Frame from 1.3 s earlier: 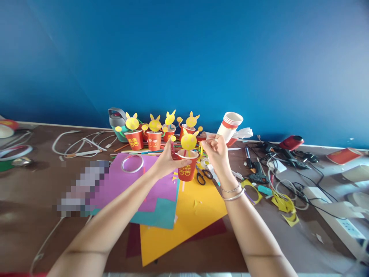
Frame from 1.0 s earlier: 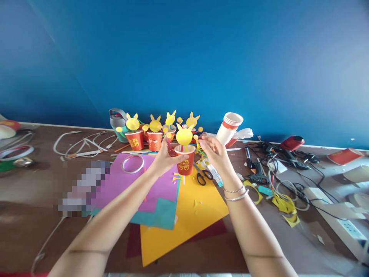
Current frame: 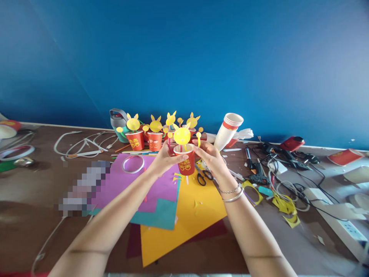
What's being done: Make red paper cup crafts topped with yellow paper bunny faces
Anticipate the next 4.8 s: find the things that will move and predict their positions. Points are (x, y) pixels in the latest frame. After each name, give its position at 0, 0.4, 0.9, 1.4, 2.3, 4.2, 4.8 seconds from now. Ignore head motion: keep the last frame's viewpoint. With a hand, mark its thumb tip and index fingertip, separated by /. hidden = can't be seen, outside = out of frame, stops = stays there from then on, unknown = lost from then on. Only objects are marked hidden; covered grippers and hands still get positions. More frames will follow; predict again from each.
red paper cup with yellow bunny face: (184, 160) (186, 163) (184, 167) (184, 162) (179, 146) (183, 149) (191, 152)
left hand: (191, 156)/(187, 140) (180, 143)/(182, 141) (181, 147)/(179, 148) (179, 147)/(185, 143) (182, 148)/(182, 137) (187, 155)/(185, 139) (179, 146)/(178, 146)
right hand: (193, 147)/(191, 143) (187, 160)/(182, 146) (186, 168)/(179, 151) (187, 160)/(183, 143) (180, 163)/(178, 165) (182, 169)/(181, 144) (182, 164)/(183, 145)

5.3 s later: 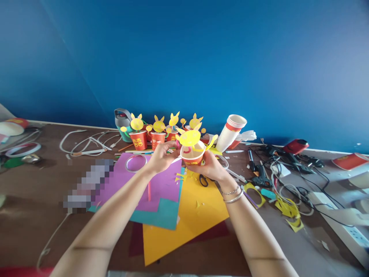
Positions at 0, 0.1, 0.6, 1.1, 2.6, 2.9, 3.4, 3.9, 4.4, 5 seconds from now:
red paper cup with yellow bunny face: (193, 153) (192, 153) (190, 155) (188, 150) (188, 159) (190, 163) (192, 164) (186, 148) stops
left hand: (184, 151)/(184, 152) (185, 151)/(184, 152) (183, 153)/(182, 154) (190, 153)/(190, 146) (185, 157)/(193, 147) (187, 161)/(195, 152) (188, 166)/(195, 152) (185, 149)/(184, 138) (189, 152)/(186, 141) (189, 150)/(185, 141)
right hand: (187, 168)/(186, 150) (186, 168)/(186, 150) (186, 167)/(189, 147) (192, 163)/(191, 149) (204, 148)/(205, 149) (205, 149)/(209, 150) (206, 149)/(208, 153) (188, 170)/(189, 170) (184, 166)/(185, 169) (185, 166)/(188, 169)

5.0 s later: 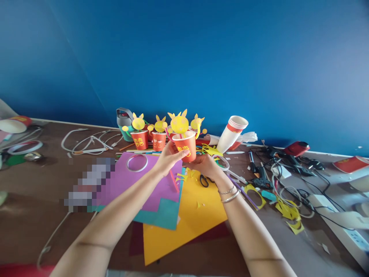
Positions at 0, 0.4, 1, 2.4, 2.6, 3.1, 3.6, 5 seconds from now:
red paper cup with yellow bunny face: (185, 146) (186, 148) (191, 153) (192, 155) (187, 153) (180, 147) (177, 146) (185, 155)
black-handled scissors: (205, 179) (205, 179) (205, 179) (205, 179) (205, 179) (203, 174) (206, 169) (198, 175)
left hand: (190, 150)/(186, 141) (191, 152)/(186, 138) (193, 160)/(190, 145) (199, 166)/(193, 146) (191, 152)/(187, 143) (181, 142)/(180, 138) (177, 139)/(177, 137) (186, 147)/(188, 144)

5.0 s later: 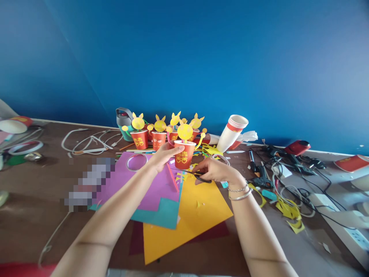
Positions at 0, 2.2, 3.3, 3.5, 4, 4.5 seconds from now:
red paper cup with yellow bunny face: (184, 154) (140, 116) (152, 133) (155, 134) (158, 133) (166, 135)
red paper cup with yellow bunny face: (159, 141) (159, 141) (159, 129) (162, 134) (169, 135) (167, 139)
left hand: (185, 147)/(188, 143) (142, 116)/(114, 104) (149, 130)/(124, 119) (155, 134)/(136, 122) (158, 132)/(138, 116) (158, 134)/(149, 122)
right hand: (194, 184)/(191, 178) (201, 172)/(203, 170) (169, 122)/(171, 125) (170, 127)/(172, 127) (177, 129)/(178, 130) (171, 134)/(170, 134)

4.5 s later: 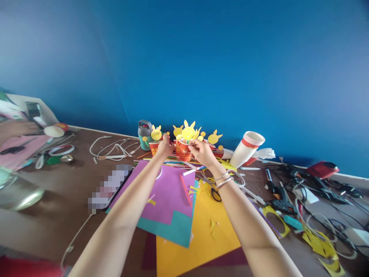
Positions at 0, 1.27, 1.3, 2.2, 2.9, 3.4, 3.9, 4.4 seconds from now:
red paper cup with yellow bunny face: (185, 151) (170, 149) stops
black-handled scissors: (214, 192) hidden hidden (216, 188) (228, 176) (218, 182) (217, 191) (217, 193)
left hand: (174, 145)/(166, 133) (170, 153)/(165, 140) (170, 153)/(165, 140) (180, 158)/(174, 143) (196, 185)/(202, 183) (195, 179)/(200, 176) (195, 179)/(200, 176) (194, 176)/(201, 172)
right hand: (189, 146)/(188, 146) (172, 144)/(172, 141) (175, 145)/(174, 142) (218, 191)/(215, 188) (223, 179)/(222, 174) (216, 187)/(214, 179) (219, 196)/(216, 190) (259, 140)/(258, 145)

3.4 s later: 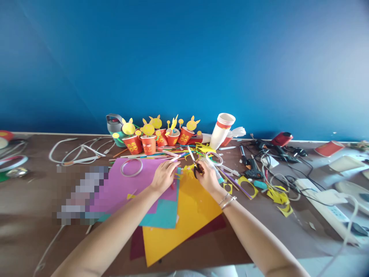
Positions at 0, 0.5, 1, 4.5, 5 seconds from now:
black-handled scissors: (197, 165) (198, 174) (198, 176) (198, 176) (193, 172)
left hand: (175, 167)/(180, 163) (176, 166)/(181, 163) (174, 164)/(180, 159) (179, 165)/(171, 152) (175, 158)/(171, 149)
right hand: (196, 170)/(194, 163) (199, 177)/(197, 173) (229, 120)/(229, 126) (201, 171)/(200, 164) (200, 177)/(196, 177)

